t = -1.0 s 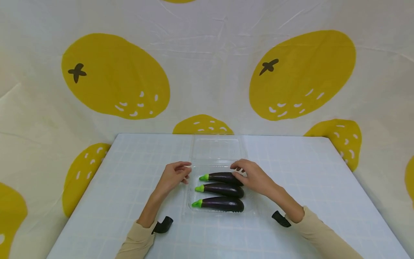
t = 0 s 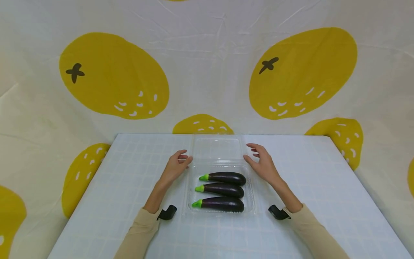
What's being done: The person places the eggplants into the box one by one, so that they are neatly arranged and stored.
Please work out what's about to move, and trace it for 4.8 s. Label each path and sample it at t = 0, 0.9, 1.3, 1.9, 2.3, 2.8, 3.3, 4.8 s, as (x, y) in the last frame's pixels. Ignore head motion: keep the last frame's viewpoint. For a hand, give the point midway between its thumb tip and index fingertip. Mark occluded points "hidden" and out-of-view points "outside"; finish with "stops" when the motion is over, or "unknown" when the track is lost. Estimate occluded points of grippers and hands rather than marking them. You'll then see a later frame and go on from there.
clear plastic clamshell box: (219, 176) (219, 175) (220, 172) (220, 170) (220, 171) (221, 175) (220, 182) (221, 190)
left hand: (188, 155) (190, 154) (190, 153) (189, 153) (189, 154) (187, 157) (184, 161) (185, 190)
right hand: (246, 152) (248, 151) (249, 149) (250, 149) (251, 153) (254, 158) (256, 167) (259, 200)

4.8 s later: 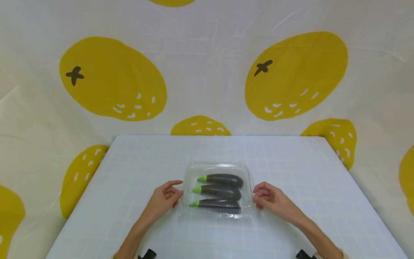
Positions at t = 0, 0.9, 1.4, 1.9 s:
left hand: (182, 189) (181, 216) stops
right hand: (254, 199) (254, 220) (254, 216) (254, 216)

